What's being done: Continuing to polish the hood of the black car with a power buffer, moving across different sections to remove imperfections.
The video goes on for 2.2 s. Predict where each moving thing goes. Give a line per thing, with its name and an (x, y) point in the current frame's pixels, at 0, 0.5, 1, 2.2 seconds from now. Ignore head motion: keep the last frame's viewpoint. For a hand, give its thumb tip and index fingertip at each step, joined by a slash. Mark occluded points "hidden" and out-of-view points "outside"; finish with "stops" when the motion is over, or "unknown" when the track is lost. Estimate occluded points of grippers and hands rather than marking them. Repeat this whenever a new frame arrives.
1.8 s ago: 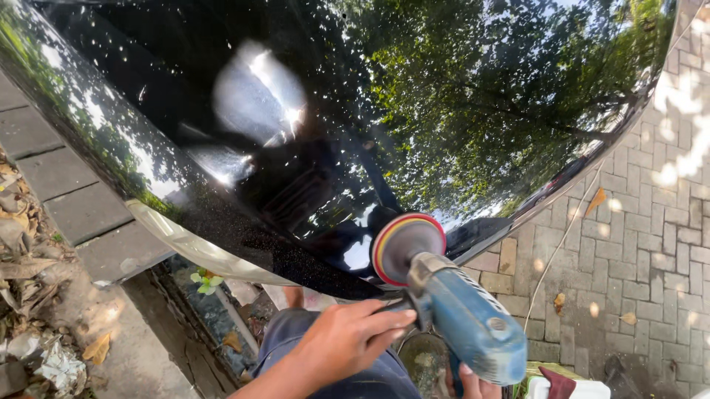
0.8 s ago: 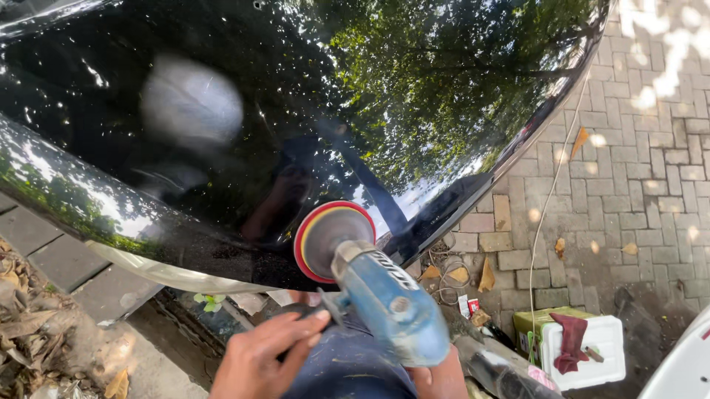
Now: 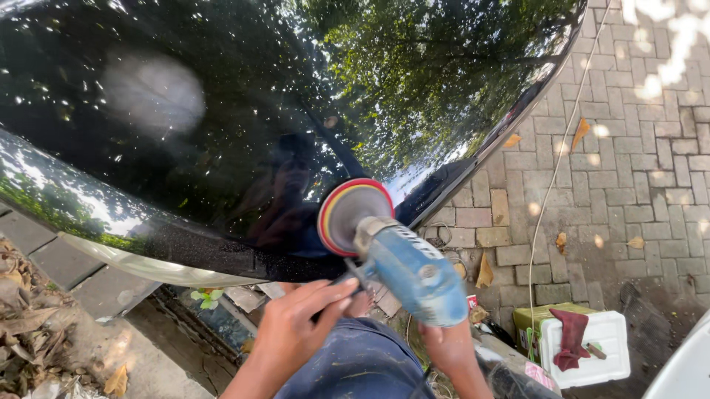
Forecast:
blue power buffer with red-rimmed pad: (397, 262) (384, 275) (476, 228) (503, 231)
left hand: (342, 301)/(351, 285) (344, 328)/(346, 307) (439, 260)/(448, 245) (484, 262)/(488, 251)
right hand: (429, 317)/(425, 330) (427, 319)/(434, 319) (490, 274)/(478, 301) (474, 264)/(496, 232)

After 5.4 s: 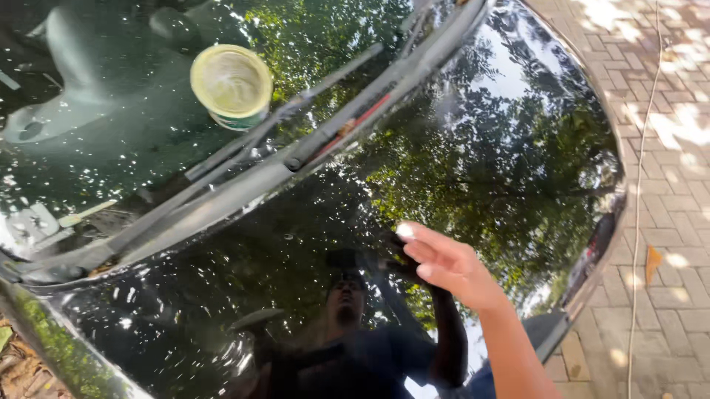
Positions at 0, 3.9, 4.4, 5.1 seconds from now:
right hand: (422, 265)/(410, 230) (569, 168)/(560, 158) (580, 239)/(546, 230) (658, 294)/(574, 256)

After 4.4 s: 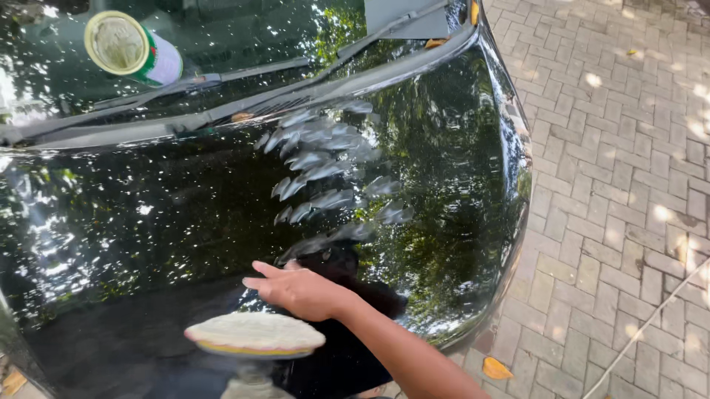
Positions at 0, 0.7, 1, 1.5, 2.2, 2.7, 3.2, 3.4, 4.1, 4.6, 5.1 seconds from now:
blue power buffer with red-rimmed pad: hidden (259, 305) (305, 263) (406, 229) (368, 214) (332, 207) (241, 211) (314, 185) (285, 178) (295, 156) (382, 141)
right hand: (271, 289)/(256, 268) (237, 358)/(274, 304) (305, 308)/(311, 287) (393, 274)/(406, 289) (400, 325)/(398, 295) (349, 311)/(348, 289) (283, 298)/(272, 282) (342, 276)/(335, 258) (316, 268)/(311, 248) (327, 241)/(319, 224) (398, 225)/(395, 206)

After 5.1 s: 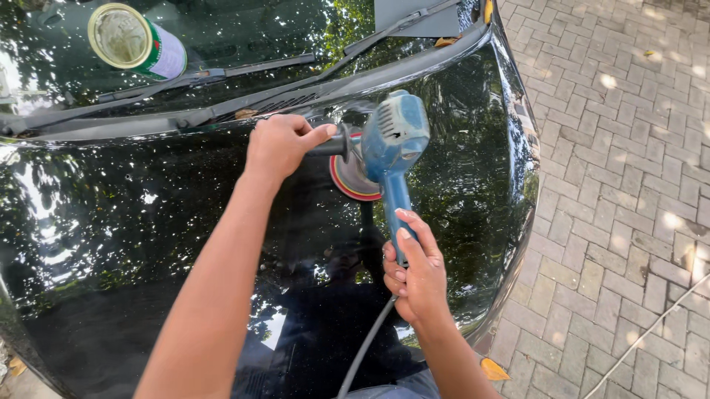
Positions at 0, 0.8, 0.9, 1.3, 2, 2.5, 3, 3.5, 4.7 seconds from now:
blue power buffer with red-rimmed pad: (387, 144) (250, 136) (288, 124) (371, 111) (206, 112) (336, 68) (333, 65) (163, 96) (301, 92)
left hand: (330, 129)/(312, 143) (177, 172)/(176, 160) (212, 155)/(213, 144) (288, 128)/(296, 120) (137, 167)/(144, 156) (265, 101)/(265, 95) (266, 103)/(264, 96) (105, 159)/(111, 145) (232, 129)/(233, 118)
right hand: (400, 232)/(398, 212) (286, 216)/(278, 199) (316, 205)/(309, 186) (385, 192)/(381, 173) (255, 190)/(240, 170) (366, 138)/(359, 118) (362, 129)/(356, 111) (215, 160)/(203, 146) (324, 175)/(315, 157)

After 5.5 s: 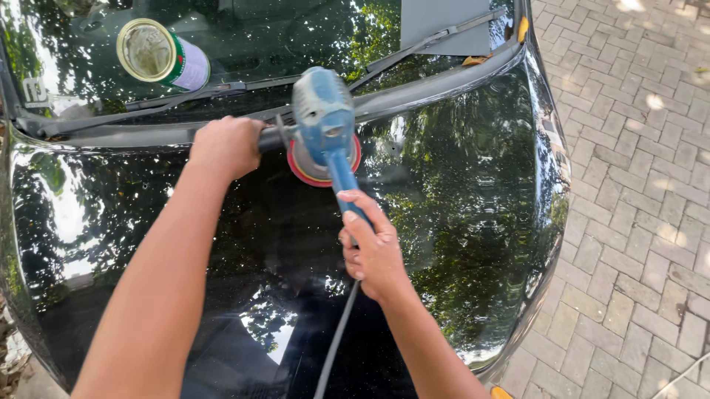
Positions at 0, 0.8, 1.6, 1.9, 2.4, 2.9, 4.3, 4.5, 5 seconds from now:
blue power buffer with red-rimmed pad: (324, 124) (280, 154) (354, 139) (298, 150) (329, 138) (335, 139) (263, 148) (260, 141) (385, 111)
left hand: (253, 155)/(256, 144) (213, 187)/(214, 180) (278, 163)/(279, 161) (223, 181)/(228, 176) (256, 166)/(259, 160) (260, 161)/(263, 159) (189, 174)/(195, 145) (198, 180)/(194, 161) (306, 128)/(311, 125)
right hand: (347, 217)/(340, 197) (310, 248)/(301, 229) (377, 233)/(371, 213) (329, 245)/(321, 224) (355, 230)/(348, 209) (357, 229)/(353, 208) (298, 236)/(291, 217) (300, 226)/(290, 207) (403, 197)/(399, 177)

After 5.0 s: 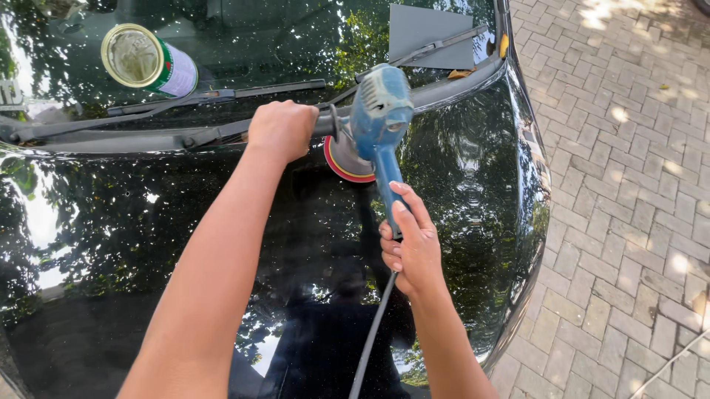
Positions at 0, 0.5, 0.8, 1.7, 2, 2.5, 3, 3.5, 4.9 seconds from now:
blue power buffer with red-rimmed pad: (377, 120) (282, 159) (238, 174) (338, 145) (332, 168) (240, 198) (356, 146) (251, 160) (340, 125)
left hand: (299, 135)/(303, 132) (210, 191)/(214, 180) (177, 219)/(174, 203) (265, 166)/(269, 160) (255, 187)/(260, 183) (162, 241)/(173, 230) (276, 166)/(280, 162) (176, 198)/(181, 193) (268, 152)/(264, 143)
right hand: (395, 204)/(391, 185) (311, 252)/(302, 231) (280, 263)/(269, 244) (360, 237)/(353, 217) (354, 263)/(346, 242) (288, 289)/(277, 266) (379, 233)/(373, 211) (296, 249)/(285, 228) (365, 213)/(358, 191)

